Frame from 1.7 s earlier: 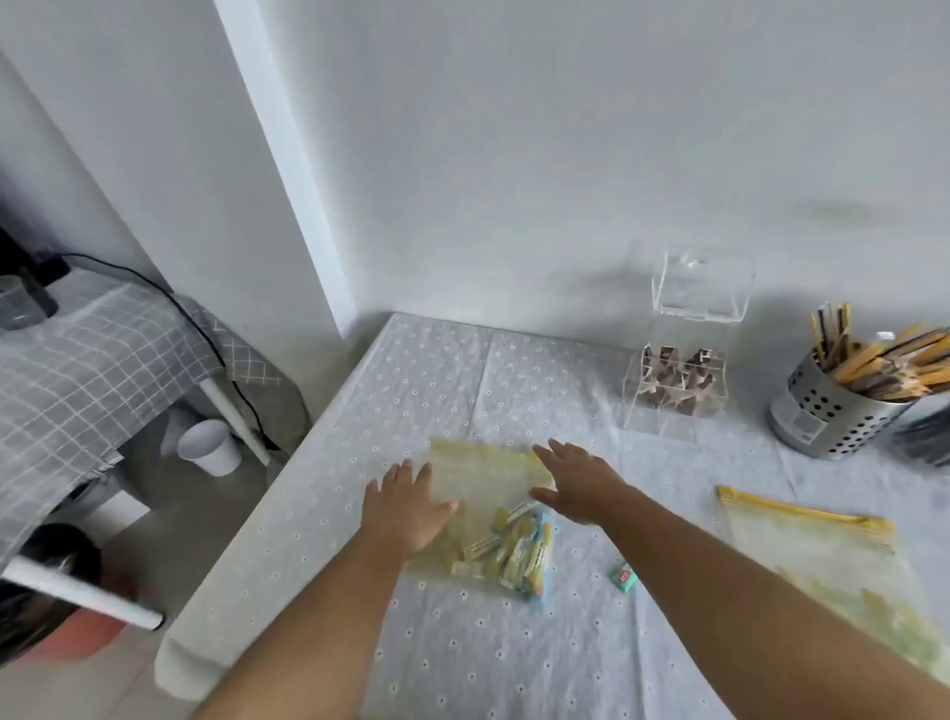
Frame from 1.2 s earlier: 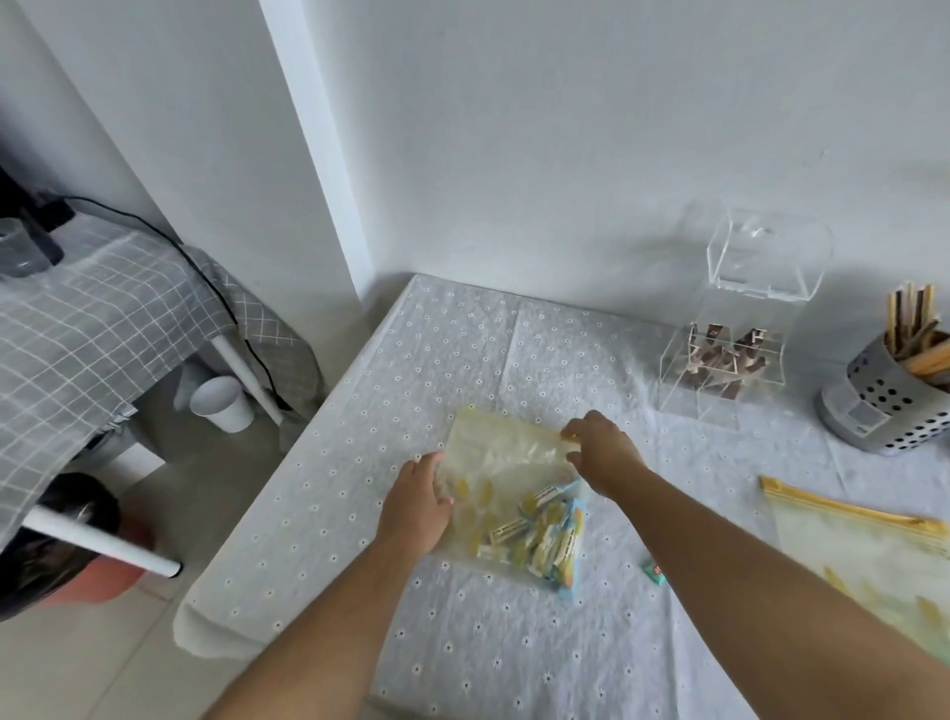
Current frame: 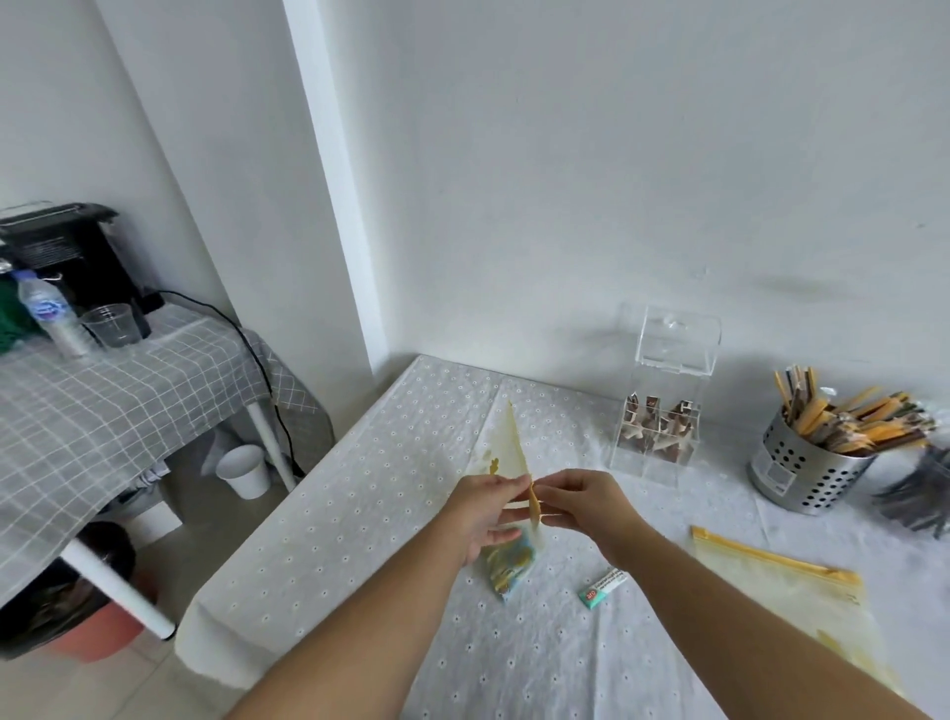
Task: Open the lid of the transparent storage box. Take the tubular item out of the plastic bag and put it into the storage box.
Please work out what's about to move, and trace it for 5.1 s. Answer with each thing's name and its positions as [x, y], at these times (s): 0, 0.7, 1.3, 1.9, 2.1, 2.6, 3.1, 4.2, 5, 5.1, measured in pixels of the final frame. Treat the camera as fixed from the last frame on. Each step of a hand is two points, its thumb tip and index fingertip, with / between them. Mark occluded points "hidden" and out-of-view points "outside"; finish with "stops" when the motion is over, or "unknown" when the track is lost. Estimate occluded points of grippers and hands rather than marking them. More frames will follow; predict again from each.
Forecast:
yellow zip bag of blue sachets: [508, 505] [516, 505] [520, 506] [521, 509] [525, 508] [526, 516] [527, 502] [530, 466] [542, 480] [538, 482]
left hand: [532, 479]/[533, 489] [533, 499]/[533, 499] [530, 506]/[534, 507] [497, 477]/[492, 479] [525, 499]/[519, 499] [535, 479]/[525, 483] [493, 464]/[482, 470] [484, 453]/[496, 447] [508, 478]/[532, 434] [506, 485]/[533, 440]
right hand: [535, 491]/[531, 493] [537, 496]/[545, 507] [539, 484]/[545, 493] [574, 483]/[578, 493] [558, 483]/[563, 482] [546, 477]/[550, 488] [593, 479]/[598, 486] [566, 440]/[567, 447] [558, 465]/[553, 457] [536, 495]/[525, 480]

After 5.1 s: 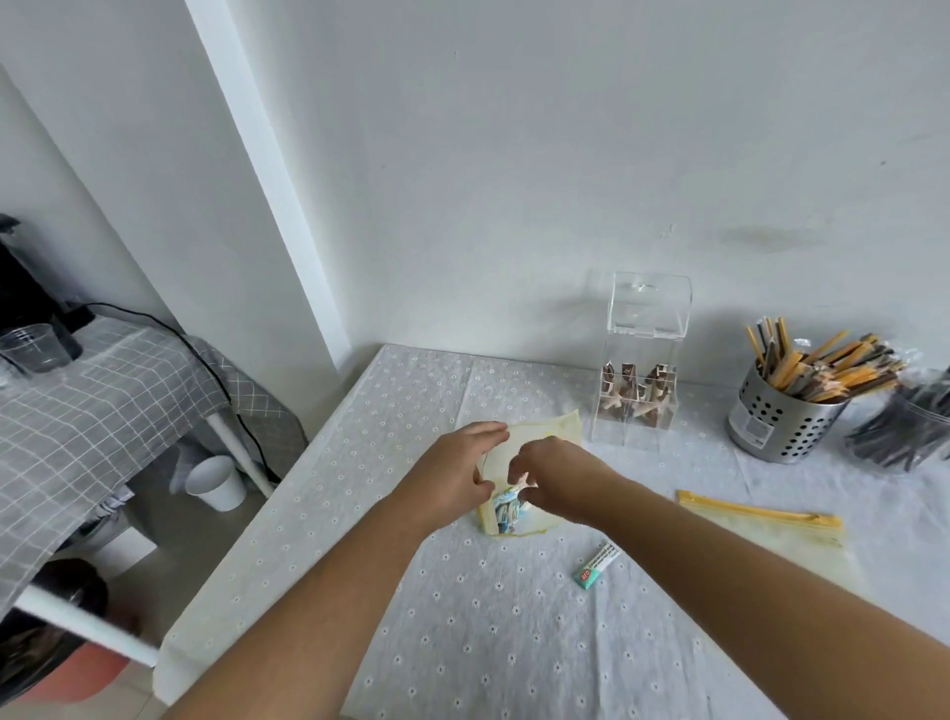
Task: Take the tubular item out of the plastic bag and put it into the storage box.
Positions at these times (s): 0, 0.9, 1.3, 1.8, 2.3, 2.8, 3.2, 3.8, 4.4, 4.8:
yellow zip bag of blue sachets: [520, 475] [535, 477] [511, 453] [532, 412] [534, 415] [522, 422] [530, 426] stops
bunch of blue-white stick sachets: hidden [512, 509] [524, 465] [618, 352] [615, 403] [603, 395] stops
left hand: [487, 482]/[510, 429] [489, 470]/[522, 426] [479, 437]/[514, 393] [492, 407]/[520, 370] [497, 413]/[524, 373] [489, 436]/[512, 374] [481, 444]/[512, 383] [484, 442]/[512, 383] [486, 443]/[513, 380] [491, 446]/[516, 386]
right hand: [519, 487]/[507, 472] [533, 495]/[514, 504] [531, 436]/[516, 441] [638, 326]/[622, 329] [636, 365]/[620, 368] [532, 409]/[520, 402] [523, 460]/[505, 442] [509, 455]/[507, 452] [501, 442]/[500, 440] [505, 459]/[503, 451]

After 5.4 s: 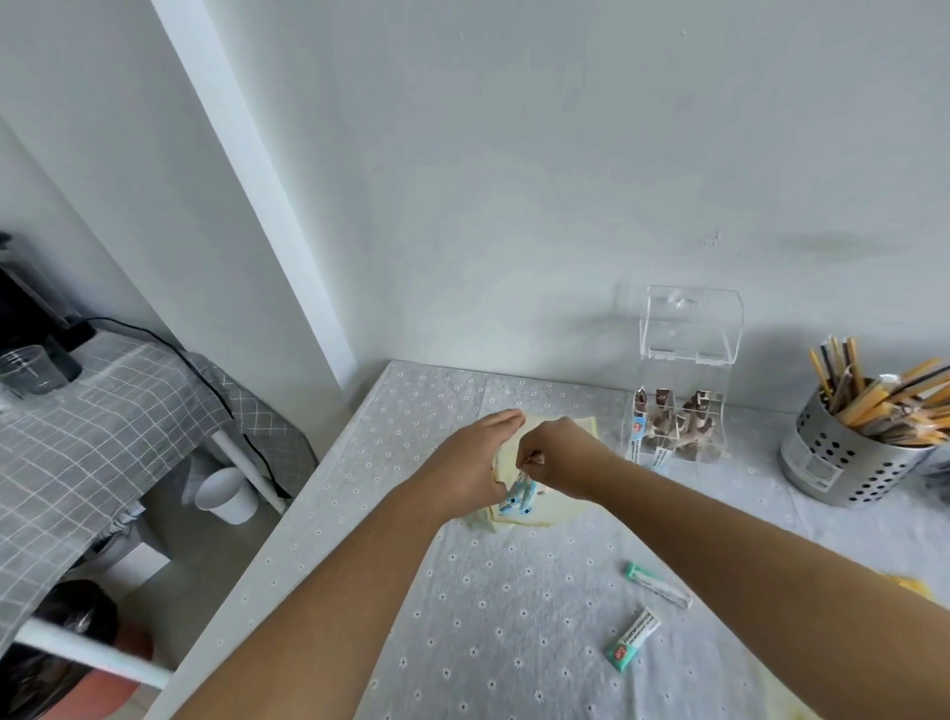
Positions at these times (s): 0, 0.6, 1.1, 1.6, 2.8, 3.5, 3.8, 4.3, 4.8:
yellow zip bag of blue sachets: [537, 475] [549, 460] [547, 462] [529, 472] [532, 496] [534, 505] [533, 501] [536, 476] [558, 466]
bunch of blue-white stick sachets: [521, 494] [662, 395] [653, 444] hidden hidden hidden hidden hidden hidden
bunch of blue-white stick sachets: hidden hidden hidden hidden hidden [494, 506] [498, 503] [593, 443] [667, 411]
left hand: [498, 485]/[524, 413] [507, 477]/[532, 405] [504, 485]/[527, 410] [495, 490]/[518, 408] [477, 520]/[512, 437] [482, 518]/[517, 437] [480, 515]/[515, 433] [492, 493]/[527, 418] [511, 489]/[546, 419]
right hand: [529, 459]/[521, 468] [683, 357]/[663, 363] [659, 416]/[649, 405] [548, 456]/[540, 444] [482, 536]/[498, 523] [505, 508]/[499, 497] [509, 491]/[499, 487] [627, 427]/[597, 429] [706, 381]/[663, 398]

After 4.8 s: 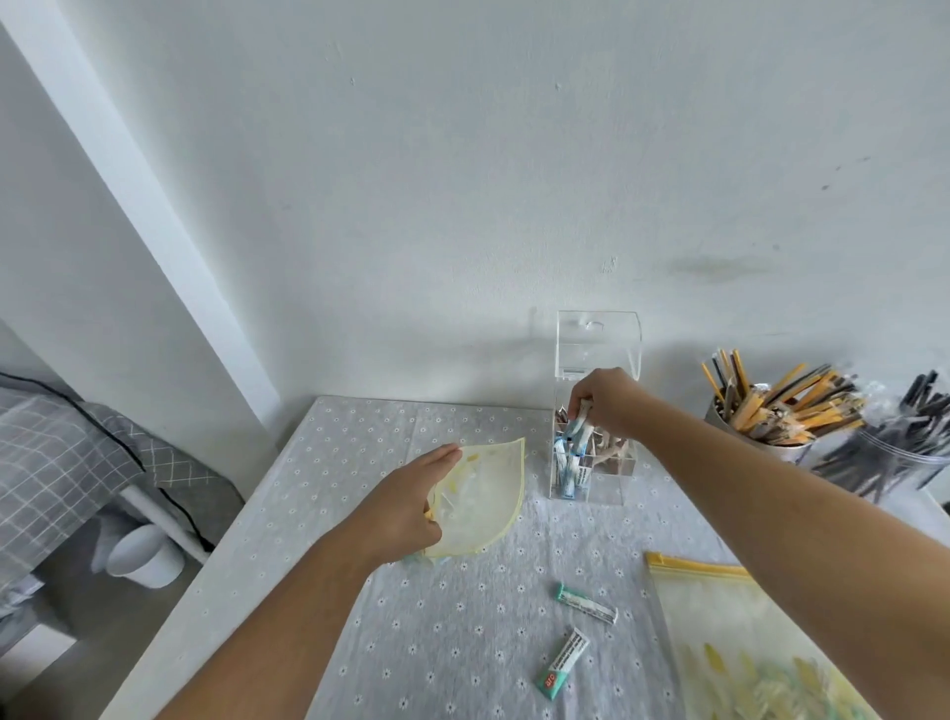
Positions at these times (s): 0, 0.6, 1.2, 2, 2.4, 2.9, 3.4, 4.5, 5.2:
yellow zip bag of blue sachets: [475, 497] [480, 499] [463, 492] [452, 542] [452, 546] [463, 542] [465, 552] [481, 498] [486, 484]
bunch of blue-white stick sachets: [577, 432] [564, 466] hidden hidden hidden hidden hidden hidden hidden
bunch of blue-white stick sachets: hidden hidden hidden hidden [425, 572] [437, 566] [440, 555] [520, 454] [573, 428]
left hand: [428, 526]/[462, 450] [433, 529]/[467, 451] [423, 527]/[446, 444] [395, 571]/[428, 479] [390, 585]/[430, 489] [403, 584]/[441, 488] [407, 577]/[445, 485] [430, 513]/[467, 441] [446, 509]/[468, 440]
right hand: [609, 401]/[574, 419] [579, 439]/[561, 445] [535, 426]/[520, 425] [418, 568]/[437, 557] [431, 577]/[448, 563] [448, 582]/[448, 554] [443, 562]/[438, 542] [542, 427]/[529, 426] [586, 405]/[575, 412]

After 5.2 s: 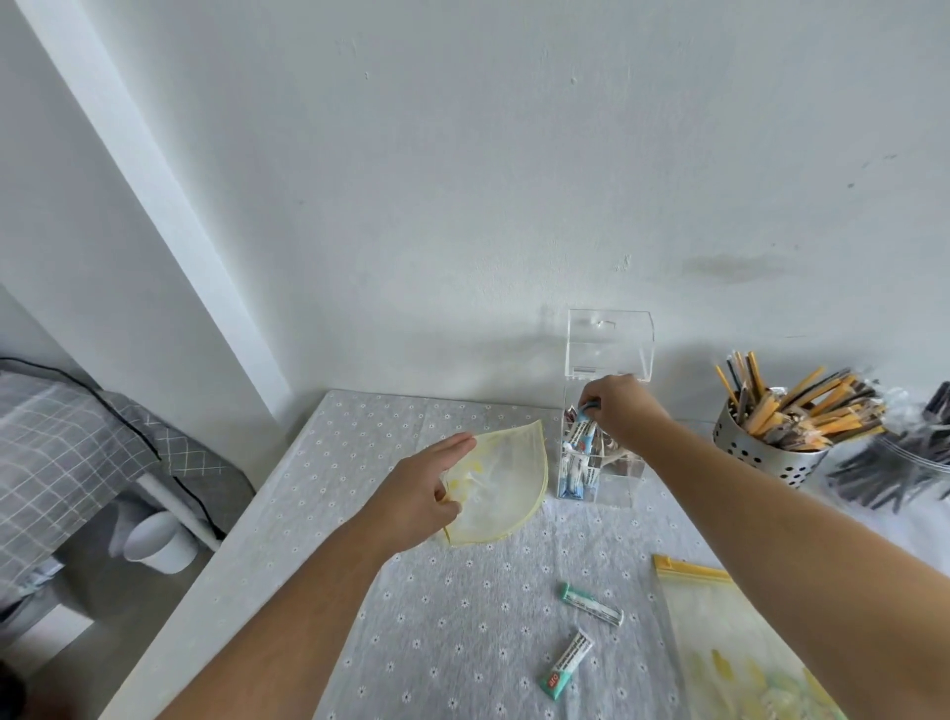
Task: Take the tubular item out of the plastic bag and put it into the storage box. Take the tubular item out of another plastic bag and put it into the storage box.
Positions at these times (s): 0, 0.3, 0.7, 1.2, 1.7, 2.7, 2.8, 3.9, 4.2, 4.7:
yellow zip bag of blue sachets: [493, 482] [500, 484] [499, 483] [501, 487] [501, 485] [456, 546] [452, 557] [441, 588] [420, 591] [420, 591]
yellow zip bag of green sachets: [735, 646] [735, 646] [735, 646] [735, 646] [735, 646] [735, 646] [735, 646] [735, 646] [735, 646] [811, 683]
bunch of blue-white stick sachets: [582, 428] [579, 451] stops
left hand: [452, 506]/[476, 437] [462, 507]/[480, 435] [468, 506]/[482, 435] [470, 509]/[484, 437] [470, 506]/[485, 435] [377, 537]/[364, 562] [372, 543]/[354, 572] [413, 601]/[406, 546] [517, 586]/[508, 525] [709, 631]/[668, 561]
right hand: [596, 405]/[585, 412] [599, 433]/[585, 440] [591, 425]/[580, 430] [581, 432]/[574, 434] [591, 413]/[576, 416] [497, 484]/[499, 484] [493, 503]/[498, 499] [442, 616]/[454, 559] [599, 594]/[598, 544] [760, 640]/[765, 555]

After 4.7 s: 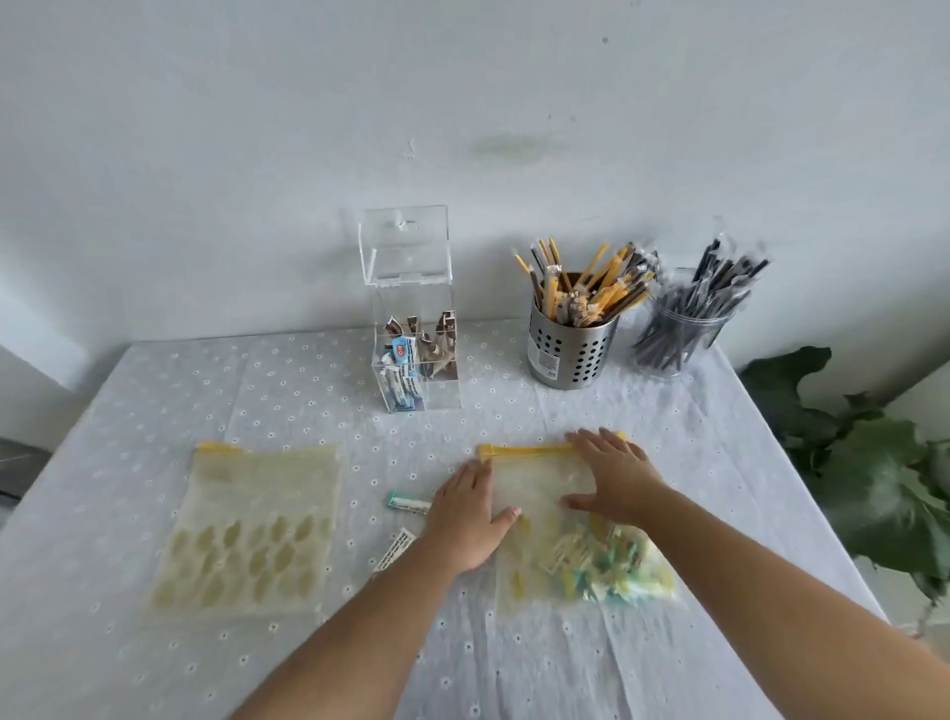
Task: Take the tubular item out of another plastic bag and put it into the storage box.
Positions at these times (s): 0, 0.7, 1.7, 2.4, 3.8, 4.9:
yellow zip bag of green sachets: [572, 523] [564, 513] [110, 547] [103, 560] [92, 594] [89, 595]
left hand: [516, 501]/[486, 449] [476, 445]/[489, 452] [237, 429]/[236, 459] [212, 465]/[201, 488] [204, 501]/[197, 529] [176, 461]/[145, 493]
right hand: [559, 498]/[568, 426] [609, 436]/[610, 437] [254, 446]/[239, 451] [232, 456]/[240, 453] [226, 437]/[236, 451] [207, 443]/[209, 458]

